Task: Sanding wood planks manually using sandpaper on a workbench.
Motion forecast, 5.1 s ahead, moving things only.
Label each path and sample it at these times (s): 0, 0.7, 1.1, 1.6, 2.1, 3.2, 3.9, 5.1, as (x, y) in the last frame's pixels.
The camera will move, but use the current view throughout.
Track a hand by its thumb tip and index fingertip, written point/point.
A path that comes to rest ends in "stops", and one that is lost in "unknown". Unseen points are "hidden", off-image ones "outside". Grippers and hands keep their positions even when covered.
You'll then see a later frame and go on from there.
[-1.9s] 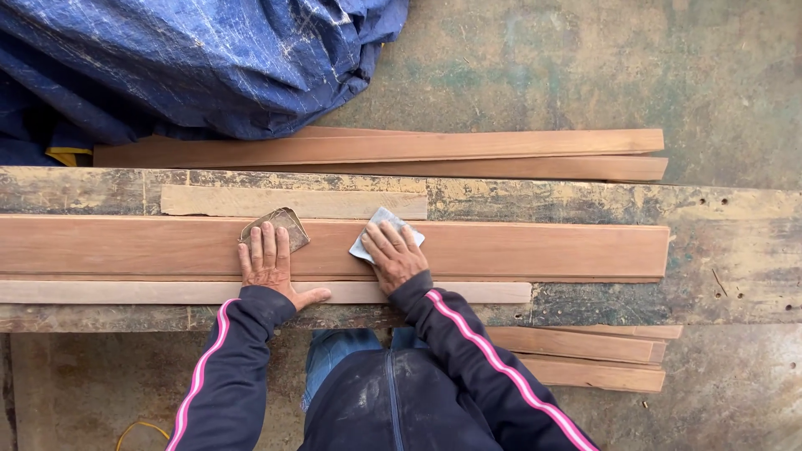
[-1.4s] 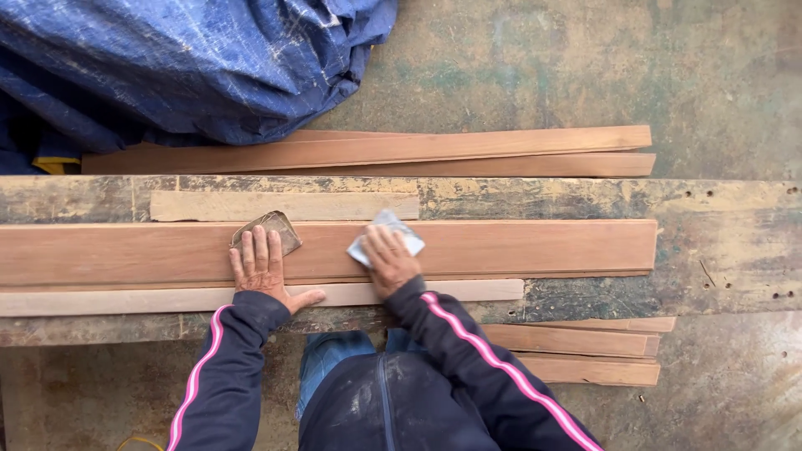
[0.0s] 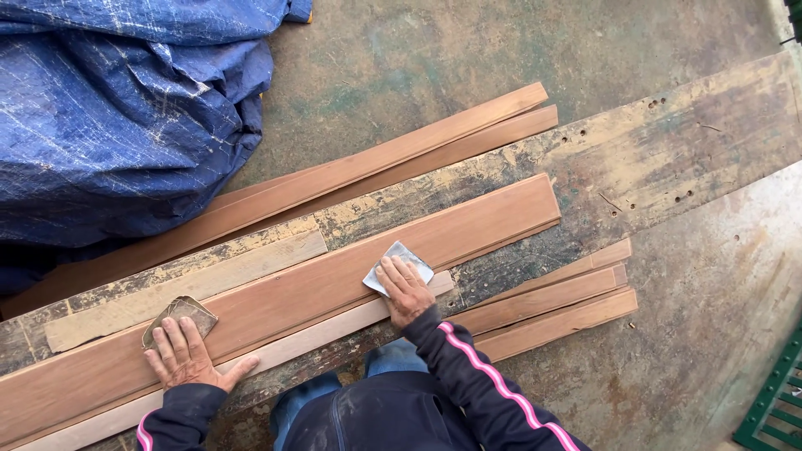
pale blue-white folded sandpaper: (397, 269) (425, 244) (493, 250) (496, 245) (455, 238) (332, 313) (299, 324) (364, 299)
brown worn sandpaper: (179, 324) (179, 324) (178, 326) (178, 321) (174, 324) (149, 334) (144, 337) (154, 330)
left hand: (255, 367)/(183, 322) (252, 365)/(181, 320) (252, 364)/(178, 320) (251, 360)/(178, 317) (249, 361)/(177, 319) (212, 348)/(150, 325) (209, 351)/(143, 327) (202, 346)/(155, 323)
right hand: (386, 290)/(383, 264) (416, 266)/(408, 240) (484, 246)/(498, 230) (476, 245)/(490, 230) (439, 247)/(445, 227) (332, 336)/(309, 322) (302, 343)/(294, 335) (365, 314)/(355, 307)

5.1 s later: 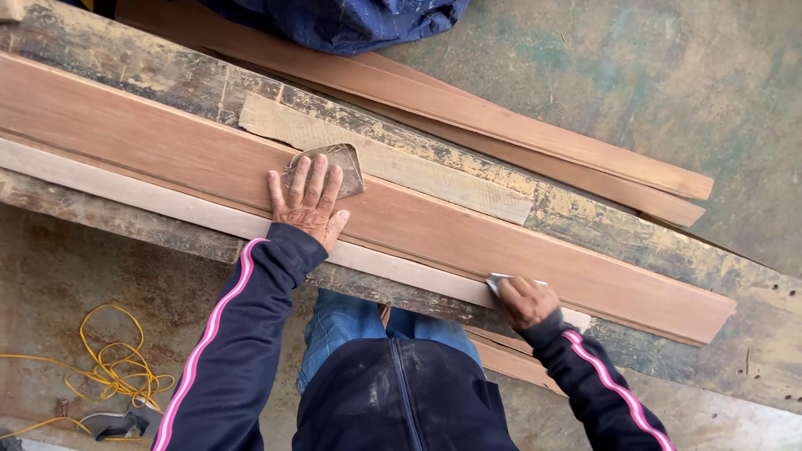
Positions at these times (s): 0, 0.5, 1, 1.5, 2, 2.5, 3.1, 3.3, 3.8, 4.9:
pale blue-white folded sandpaper: (511, 284) (569, 298) (382, 244) (239, 202) (176, 182) (70, 159) (125, 175) (155, 182) (120, 170) (88, 158)
brown worn sandpaper: (326, 173) (321, 169) (326, 172) (73, 115) outside outside outside outside (6, 82) outside
left hand: (348, 216)/(337, 170) (340, 215)/(331, 168) (332, 192)/(334, 164) (77, 135)/(79, 109) outside outside/(3, 74) outside/(0, 74) outside (1, 98)/(14, 79) outside
right hand: (500, 296)/(497, 284) (565, 314)/(556, 298) (377, 264)/(368, 251) (235, 221)/(225, 209) (175, 198)/(170, 193) (71, 175)/(67, 171) (127, 191)/(117, 178) (154, 197)/(146, 184) (119, 189)/(107, 176) (92, 182)/(73, 163)

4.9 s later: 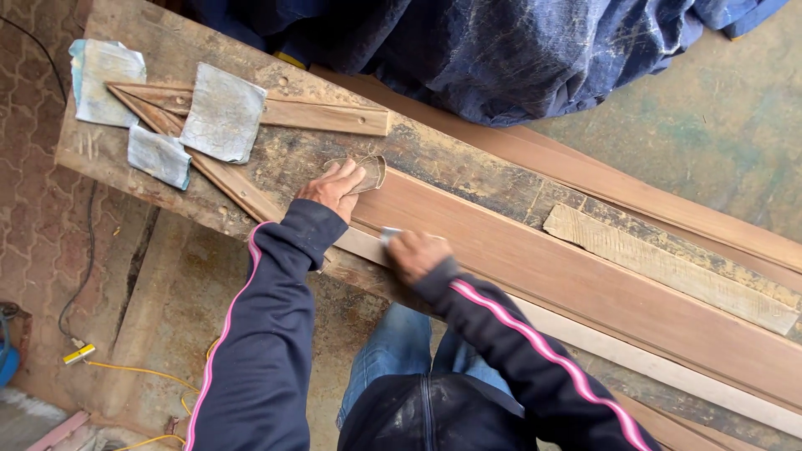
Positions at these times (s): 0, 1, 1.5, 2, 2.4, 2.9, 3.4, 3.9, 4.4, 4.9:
pale blue-white folded sandpaper: (403, 238) (617, 328) (739, 382) outside outside outside outside outside outside outside
brown worn sandpaper: (357, 173) (574, 285) (575, 285) (569, 283) (558, 277) (543, 272) (538, 275) (541, 273) (530, 271) (531, 270)
left hand: (354, 195)/(361, 169) (569, 302)/(582, 279) (567, 304)/(584, 281) (559, 305)/(578, 281) (546, 301)/(565, 281) (534, 298)/(546, 279) (531, 297)/(541, 283) (532, 294)/(543, 277) (521, 292)/(533, 279) (523, 293)/(532, 278)
right hand: (402, 258)/(392, 241) (615, 349)/(607, 331) (733, 399)/(727, 384) outside outside outside outside outside outside outside

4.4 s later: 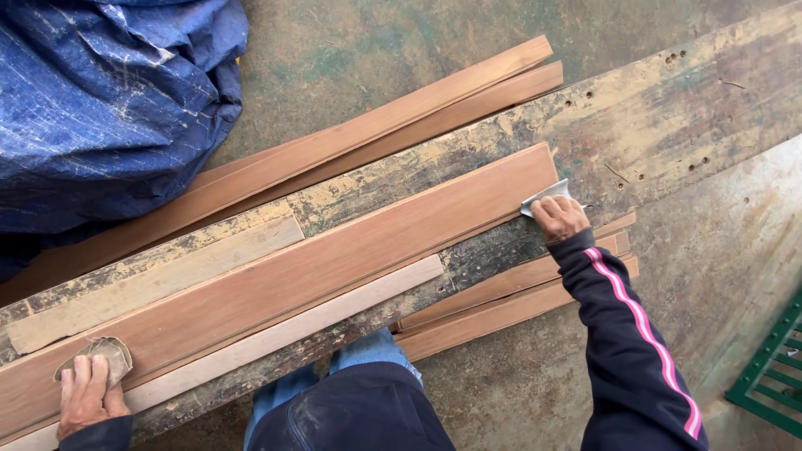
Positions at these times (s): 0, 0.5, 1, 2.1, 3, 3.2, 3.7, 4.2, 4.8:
pale blue-white folded sandpaper: (548, 200) (547, 200) (549, 198) (489, 223) (391, 267) (307, 303) (641, 178) (404, 215) (354, 235)
right hand: (537, 217)/(533, 210) (536, 215)/(532, 209) (537, 213)/(532, 206) (485, 238)/(479, 229) (393, 289)/(379, 276) (313, 325)/(303, 312) (632, 198)/(630, 198) (396, 228)/(381, 213) (342, 239)/(333, 232)

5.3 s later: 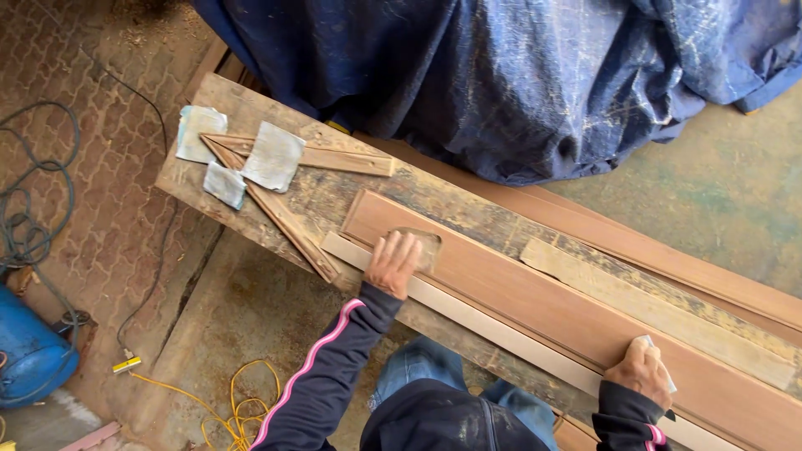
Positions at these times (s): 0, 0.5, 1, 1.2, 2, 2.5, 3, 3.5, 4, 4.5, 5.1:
pale blue-white folded sandpaper: (655, 365) (501, 295) (421, 261) (349, 239) (383, 281) (436, 382) (472, 343) (490, 349) (366, 255) (312, 254) (328, 241)
brown worn sandpaper: (414, 251) (208, 198) (158, 124) (192, 149) (183, 150) stops
long wide reddish wood plank: (645, 351) (645, 351) (645, 351) (645, 351) (645, 351) (604, 330) (544, 316) (529, 329) (555, 336) (557, 347) (555, 351)
left hand: (407, 264)/(417, 242) (214, 215)/(205, 189) (169, 145)/(159, 122) (196, 161)/(195, 143) (335, 221)/(343, 193) (364, 241)/(398, 191) (332, 205)/(339, 192) (264, 214)/(266, 206) (273, 233)/(265, 244) (277, 253)/(277, 259) (276, 254)/(284, 259)
right hand: (632, 356)/(638, 343) (482, 302)/(473, 279) (406, 252)/(408, 238) (338, 238)/(338, 216) (378, 298)/(381, 287) (425, 395)/(438, 391) (479, 357)/(484, 347) (480, 357)/(495, 349) (359, 266)/(356, 240) (306, 269)/(298, 241) (320, 262)/(315, 230)

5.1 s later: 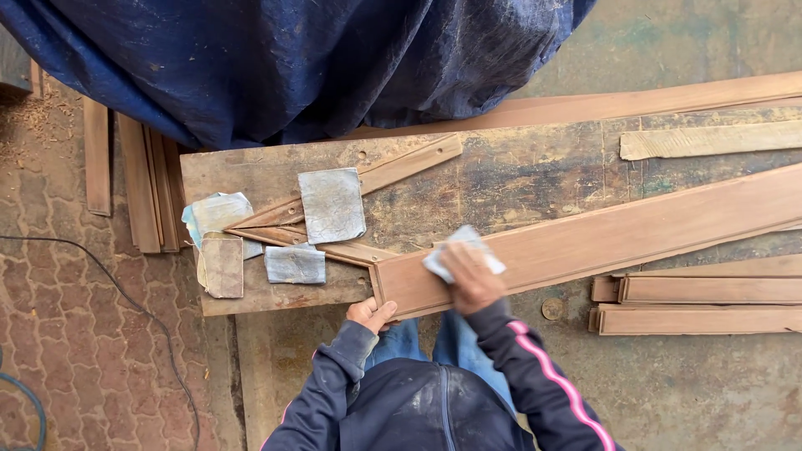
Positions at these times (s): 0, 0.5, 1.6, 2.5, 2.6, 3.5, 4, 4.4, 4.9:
pale blue-white folded sandpaper: (462, 256) (421, 258) (459, 260) (426, 297) (452, 285) (522, 241) (710, 226) (697, 201) (640, 219)
long wide reddish wood plank: (670, 223) (671, 226) (679, 226) (666, 232) (664, 229) (670, 223) (732, 212) (776, 199) (780, 199)
left hand: (391, 304)/(395, 303) (394, 299)/(399, 303) (392, 302)/(397, 301) (378, 297)/(390, 297) (379, 297)/(391, 296) (370, 296)/(382, 293) (386, 297)/(370, 286) (512, 290)/(488, 258) (511, 291)/(490, 259)
right hand: (464, 280)/(444, 253) (417, 285)/(398, 258) (459, 285)/(440, 259) (446, 313)/(428, 284) (455, 305)/(432, 284) (507, 254)/(505, 231) (682, 219)/(692, 203) (683, 221)/(680, 194) (636, 242)/(626, 216)

